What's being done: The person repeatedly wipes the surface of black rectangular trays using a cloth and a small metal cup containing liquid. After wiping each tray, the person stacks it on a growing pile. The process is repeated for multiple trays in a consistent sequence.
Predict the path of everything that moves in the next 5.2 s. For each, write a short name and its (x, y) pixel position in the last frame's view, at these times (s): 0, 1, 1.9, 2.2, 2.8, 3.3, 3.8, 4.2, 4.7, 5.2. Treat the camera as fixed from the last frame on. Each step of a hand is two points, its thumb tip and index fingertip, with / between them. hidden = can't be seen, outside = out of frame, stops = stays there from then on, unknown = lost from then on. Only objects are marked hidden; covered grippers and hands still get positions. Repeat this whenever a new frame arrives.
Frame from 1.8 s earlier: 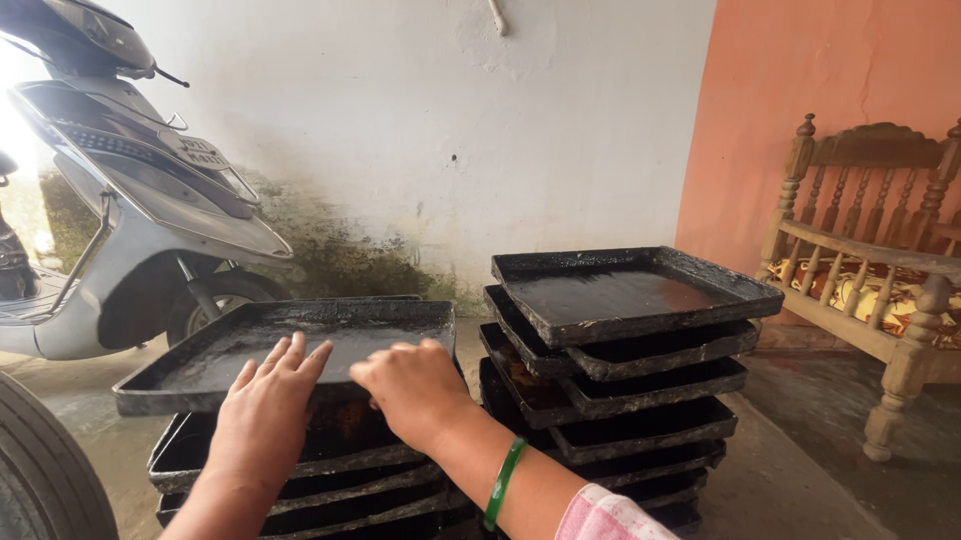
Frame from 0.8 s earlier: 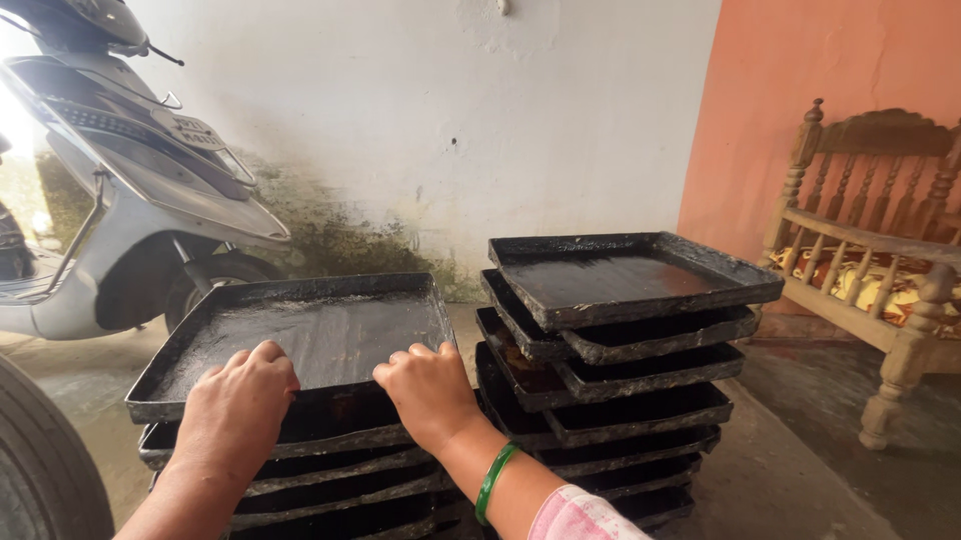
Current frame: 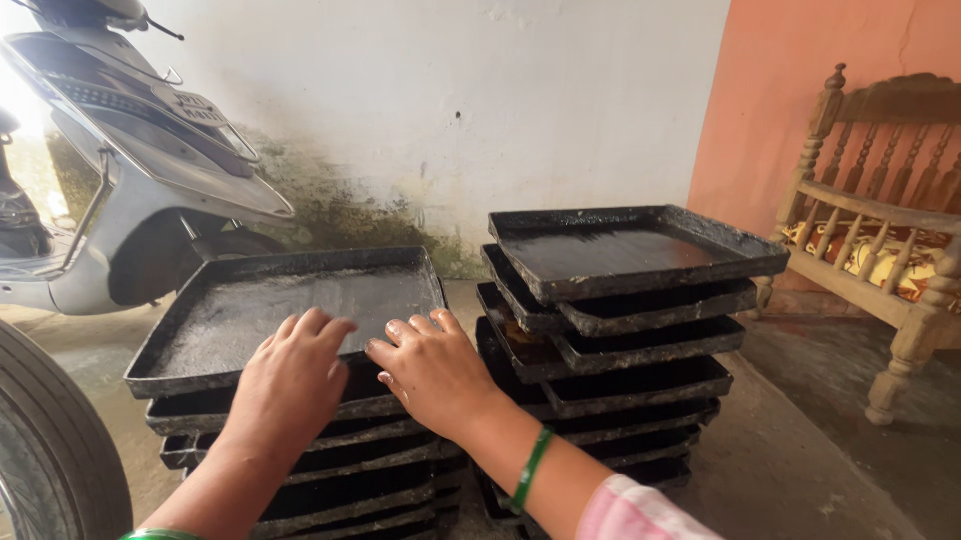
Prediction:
black rectangular tray: (293, 315) (319, 300) stops
left hand: (336, 362)/(348, 326) (528, 401)/(533, 389) outside outside outside outside/(525, 529) outside outside outside outside
right hand: (383, 378)/(375, 349) (518, 498)/(502, 483) outside outside outside outside outside unknown

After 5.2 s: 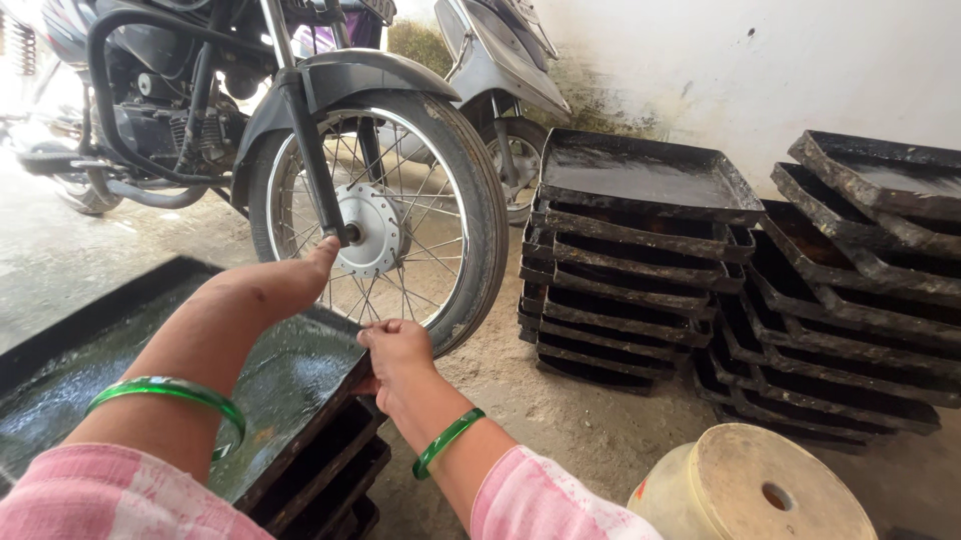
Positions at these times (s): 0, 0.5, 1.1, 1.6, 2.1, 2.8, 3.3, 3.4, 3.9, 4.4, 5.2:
black rectangular tray: (180, 393) (217, 316) (642, 389) (861, 528) (860, 515) (869, 502) (869, 502) (869, 502) (869, 502) (869, 502) (797, 496)
brown crumpled cloth: outside outside outside outside outside outside outside outside outside outside (923, 435)
left hand: (343, 249)/(325, 273) (380, 191)/(360, 214) (634, 264)/(587, 294) (837, 363)/(775, 391) (885, 400)/(825, 426) outside outside outside outside (940, 404)/(909, 426) (712, 348)/(677, 356)
right hand: (358, 331)/(363, 327) (424, 258)/(424, 255) (765, 288)/(757, 280) (935, 432)/(925, 424) (926, 454)/(937, 462) outside outside outside outside outside (819, 457)/(847, 429)

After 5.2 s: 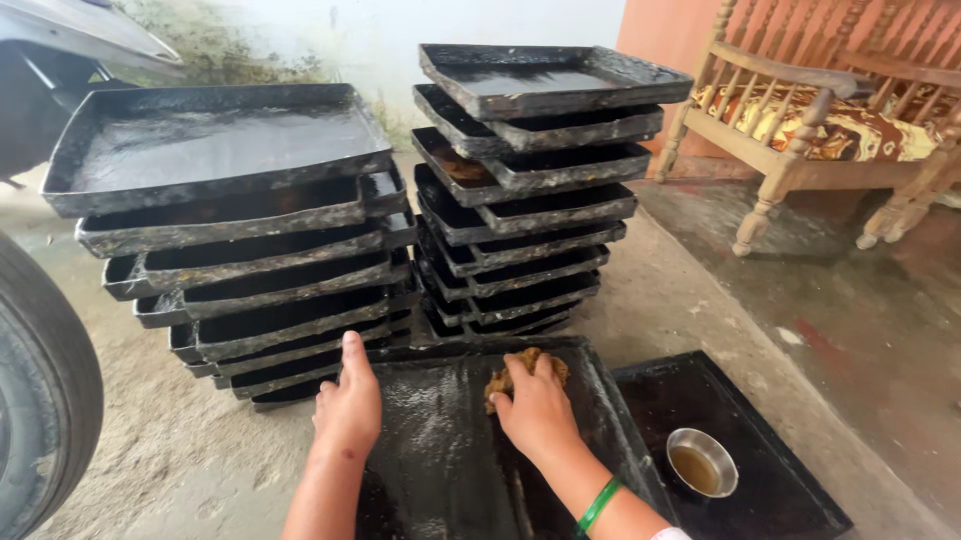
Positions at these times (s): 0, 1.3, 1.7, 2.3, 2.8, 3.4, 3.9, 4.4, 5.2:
black rectangular tray: (488, 450) (480, 446) (474, 472) (485, 457) (488, 480) (492, 455) (481, 456) (484, 462) (492, 461)
brown crumpled cloth: (522, 378) (396, 421) (409, 448) outside (561, 481) (434, 446) (553, 385) outside (486, 474)
left hand: (353, 341)/(343, 354) (286, 357)/(321, 403) (282, 376)/(315, 417) (271, 404)/(306, 429) (322, 385)/(330, 398) (384, 380)/(392, 409) (430, 374)/(428, 411) (449, 375)/(451, 408) (393, 380)/(406, 396)
right hand: (494, 397)/(510, 353) (363, 459)/(335, 453) (426, 467)/(405, 449) outside (577, 484)/(549, 469) (445, 447)/(428, 450) (565, 380)/(546, 374) outside/(492, 533) (487, 464)/(484, 472)

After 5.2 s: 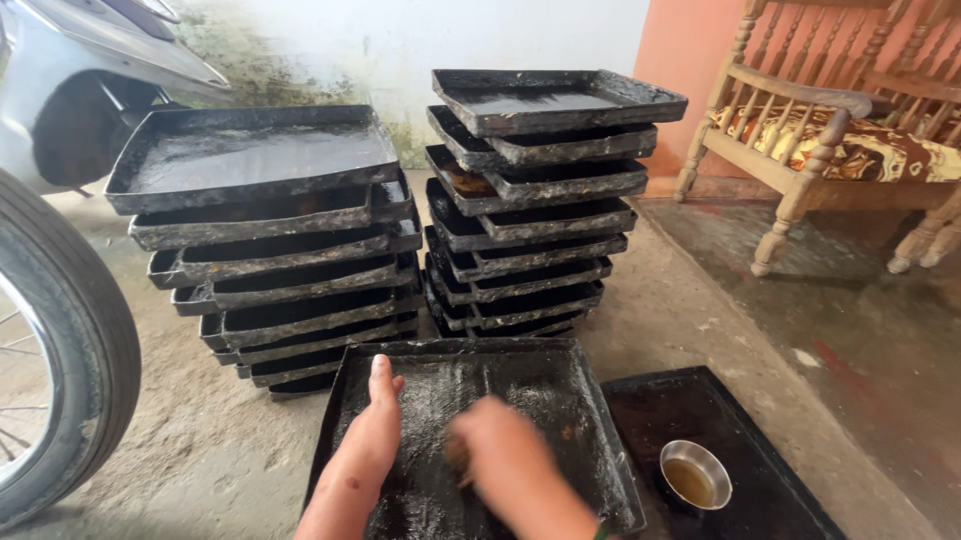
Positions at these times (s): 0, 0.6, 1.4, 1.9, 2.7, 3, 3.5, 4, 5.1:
brown crumpled cloth: (458, 450) (343, 455) (338, 371) (334, 474) (533, 393) (537, 505) (452, 455) (362, 483) (480, 501)
left hand: (379, 362)/(396, 382) (299, 351)/(332, 369) (288, 360)/(305, 381) (293, 356)/(303, 373) (399, 357)/(395, 366) (388, 348)/(391, 364) (341, 354)/(345, 383) (338, 354)/(353, 378) (433, 362)/(446, 391)
right hand: (462, 443)/(459, 451) (361, 468)/(342, 465) (359, 393)/(343, 365) (353, 505)/(320, 477) (549, 387)/(542, 388) (553, 516)/(526, 485) (475, 440)/(448, 438) (391, 503)/(358, 486) (479, 518)/(459, 489)

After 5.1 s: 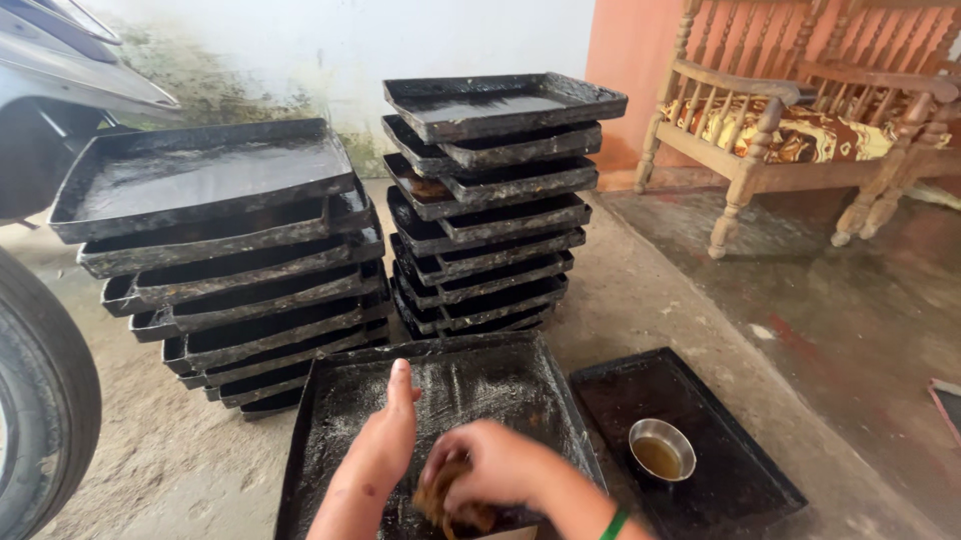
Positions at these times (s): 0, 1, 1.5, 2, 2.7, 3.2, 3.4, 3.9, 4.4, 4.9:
black rectangular tray: (438, 438) (435, 437) (435, 437) (439, 438) (438, 431) (401, 351) (366, 276) (271, 48) (184, 23) (191, 129)
brown crumpled cloth: (447, 492) (697, 523) (698, 533) outside outside hidden hidden hidden hidden hidden
left hand: (398, 364)/(416, 392) (657, 407)/(647, 406) (516, 351)/(484, 348) (390, 367)/(389, 373) (429, 377)/(427, 380) (445, 265)/(427, 281) (404, 190)/(406, 157) outside outside (16, 70)/(104, 51)
right hand: (450, 510)/(430, 484) (697, 514)/(685, 507) (553, 394)/(553, 392) outside/(440, 536) (438, 515)/(429, 504) (413, 430)/(400, 423) (405, 358)/(376, 337) (273, 93)/(235, 69) (203, 46)/(185, 37) (233, 115)/(217, 113)

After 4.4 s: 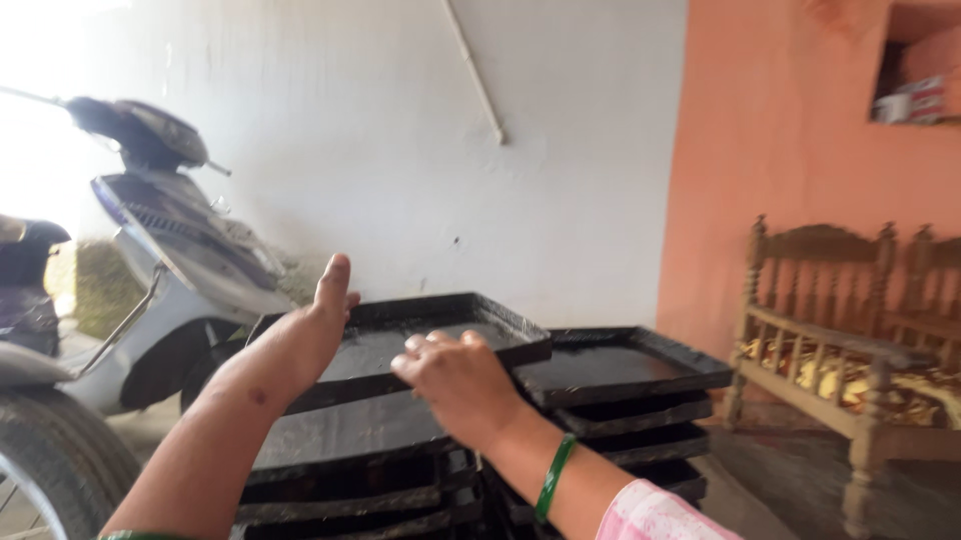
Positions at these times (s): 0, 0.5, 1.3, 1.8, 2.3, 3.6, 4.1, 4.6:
black rectangular tray: (393, 345) (353, 401) (321, 418) (310, 422) (314, 417) (341, 408) (333, 407) (330, 409)
left hand: (349, 267)/(352, 298) (254, 368)/(314, 345) (348, 348)/(356, 380) (347, 353)/(354, 387) (315, 342)/(327, 376) (314, 420)/(288, 420) (226, 458)/(251, 407) (258, 374)/(268, 401)
right hand: (418, 382)/(406, 374) (402, 406)/(389, 403) (416, 401)/(404, 398) (412, 402)/(402, 395) (311, 460)/(330, 457) (388, 466)/(370, 466) (390, 447)/(370, 443) (389, 441)/(372, 440)

